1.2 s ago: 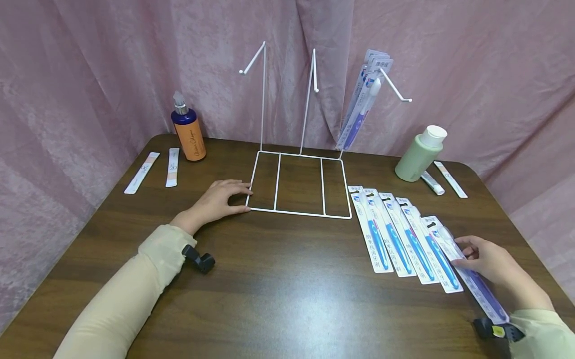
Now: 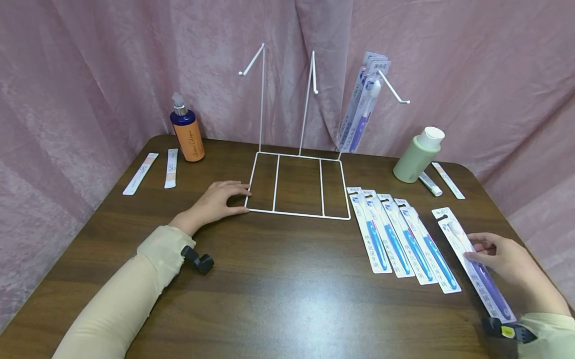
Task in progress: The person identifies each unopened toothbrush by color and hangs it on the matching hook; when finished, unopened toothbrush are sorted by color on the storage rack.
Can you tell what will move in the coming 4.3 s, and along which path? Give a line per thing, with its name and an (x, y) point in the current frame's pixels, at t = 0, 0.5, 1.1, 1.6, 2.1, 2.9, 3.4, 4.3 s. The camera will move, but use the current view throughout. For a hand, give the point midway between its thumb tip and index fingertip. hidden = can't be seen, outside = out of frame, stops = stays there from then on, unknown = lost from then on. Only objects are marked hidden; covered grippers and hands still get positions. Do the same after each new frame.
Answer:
purple toothbrush in package: (473, 263) (487, 231) (466, 184) (435, 153) (416, 150) (392, 146) (380, 132) (370, 116)
right hand: (461, 246) (481, 216) (467, 171) (436, 145) (419, 141) (394, 139) (380, 129) (371, 116)

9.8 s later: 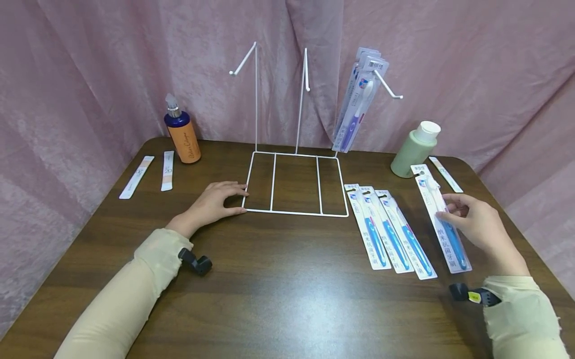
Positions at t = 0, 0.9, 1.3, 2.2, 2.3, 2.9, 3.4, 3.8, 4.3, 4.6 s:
blue toothbrush in package: (441, 217) (437, 165) (414, 153) (346, 132) (341, 131) (321, 132) (311, 127) (305, 119) (305, 108) hidden
right hand: (435, 205) (439, 161) (417, 151) (351, 132) (346, 131) (327, 131) (314, 126) (309, 118) (308, 107) unknown

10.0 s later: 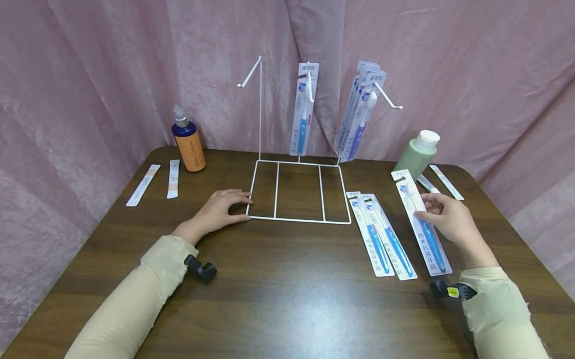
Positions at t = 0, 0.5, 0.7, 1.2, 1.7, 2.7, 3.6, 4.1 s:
blue toothbrush in package: (421, 221) (428, 190) (427, 176) (402, 149) (356, 148) (322, 146) (311, 126) hidden
right hand: (414, 205) (427, 175) (428, 162) (403, 140) (357, 138) (323, 137) (313, 119) unknown

